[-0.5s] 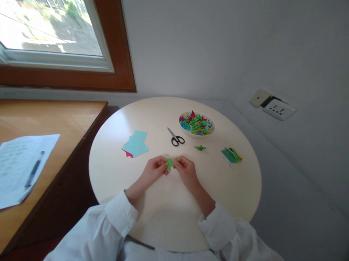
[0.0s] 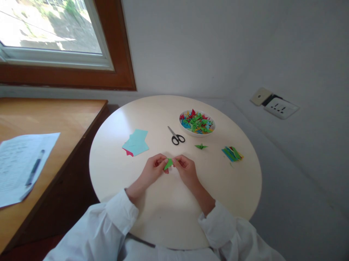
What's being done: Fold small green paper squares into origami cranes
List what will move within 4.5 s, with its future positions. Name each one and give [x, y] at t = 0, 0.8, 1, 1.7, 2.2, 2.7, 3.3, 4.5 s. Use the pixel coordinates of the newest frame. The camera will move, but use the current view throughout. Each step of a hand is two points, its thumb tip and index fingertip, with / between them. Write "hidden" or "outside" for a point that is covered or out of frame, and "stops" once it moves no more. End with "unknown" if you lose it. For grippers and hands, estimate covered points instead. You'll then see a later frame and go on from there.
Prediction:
left hand: [171, 159]/[169, 166] [172, 163]/[169, 158] [170, 161]/[168, 158] [170, 160]/[169, 160] [171, 161]/[169, 161] [172, 163]/[171, 161] [171, 163]/[170, 164] [170, 163]/[169, 163]

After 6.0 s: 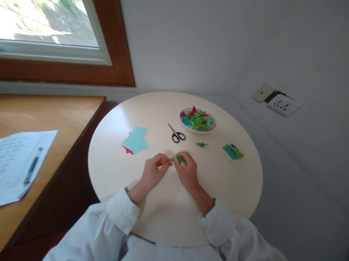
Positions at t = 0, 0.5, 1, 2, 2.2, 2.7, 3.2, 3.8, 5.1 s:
small green folded paper: [176, 159] [175, 160] [176, 160] [172, 158] [172, 158] [171, 158] [169, 156] [170, 157] [168, 161]
left hand: [169, 163]/[169, 162] [170, 163]/[169, 162] [173, 163]/[169, 161] [167, 158]/[166, 163] [168, 159]/[167, 163] [168, 160]/[167, 164] [166, 159]/[165, 164] [166, 161]/[165, 151] [166, 163]/[169, 164]

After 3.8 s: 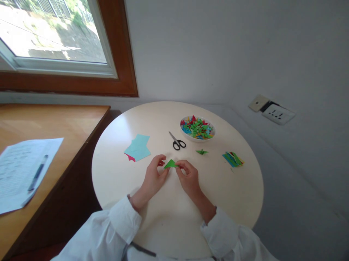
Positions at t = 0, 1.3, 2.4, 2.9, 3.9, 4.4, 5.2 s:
left hand: [167, 168]/[167, 159] [167, 171]/[170, 171] [169, 167]/[170, 168] [170, 167]/[169, 169] [169, 167]/[169, 167] stops

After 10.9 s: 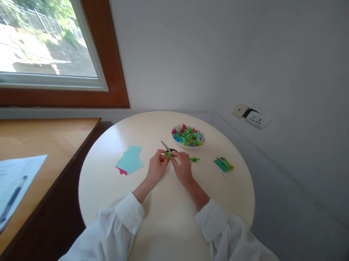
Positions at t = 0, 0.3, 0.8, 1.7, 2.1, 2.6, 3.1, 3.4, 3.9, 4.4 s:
left hand: [169, 157]/[167, 154] [169, 159]/[165, 156] [169, 159]/[166, 154] [169, 158]/[163, 155] [170, 156]/[164, 155] [167, 157]/[165, 156] [169, 162]/[170, 158] [168, 163]/[169, 158] [171, 160]/[166, 161] [170, 161]/[169, 161]
right hand: [171, 156]/[169, 154] [171, 158]/[168, 156] [172, 158]/[169, 156] [172, 159]/[167, 158] [172, 159]/[167, 157] [171, 160]/[173, 155] [172, 160]/[171, 160] stops

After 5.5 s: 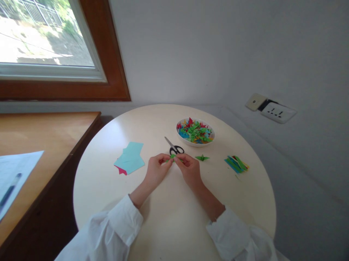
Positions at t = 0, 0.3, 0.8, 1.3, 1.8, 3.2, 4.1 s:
left hand: [173, 160]/[172, 160] [174, 159]/[171, 161] [174, 158]/[171, 162] [174, 158]/[168, 163] [176, 157]/[173, 159] [174, 156]/[173, 159] [177, 162]/[177, 167]

